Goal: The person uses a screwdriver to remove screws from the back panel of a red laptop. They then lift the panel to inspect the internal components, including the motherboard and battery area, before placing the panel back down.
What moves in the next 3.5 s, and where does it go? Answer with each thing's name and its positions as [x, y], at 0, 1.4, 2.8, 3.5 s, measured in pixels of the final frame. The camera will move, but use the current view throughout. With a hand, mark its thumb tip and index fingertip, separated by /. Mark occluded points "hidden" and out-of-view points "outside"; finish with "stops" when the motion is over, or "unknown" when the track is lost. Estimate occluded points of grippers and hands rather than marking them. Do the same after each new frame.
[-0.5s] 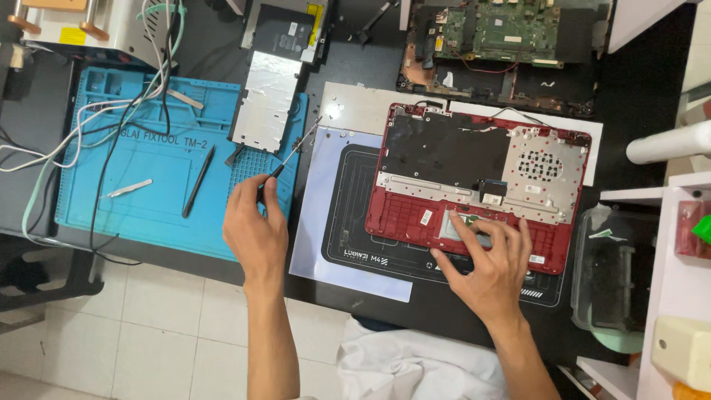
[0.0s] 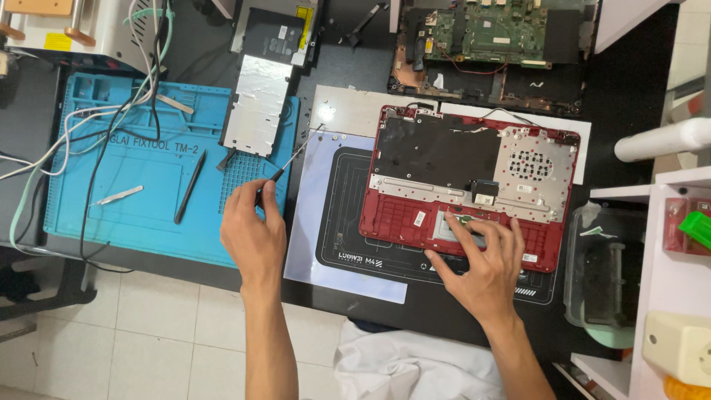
black-handled screwdriver: [284, 167] [411, 246] [425, 241] [425, 240]
left hand: [268, 183]/[265, 184] [378, 250]/[379, 239] [388, 241]/[395, 230] [387, 238]/[403, 223]
right hand: [430, 254]/[449, 217] [464, 248]/[471, 240] [472, 245]/[479, 237] [470, 246]/[474, 240]

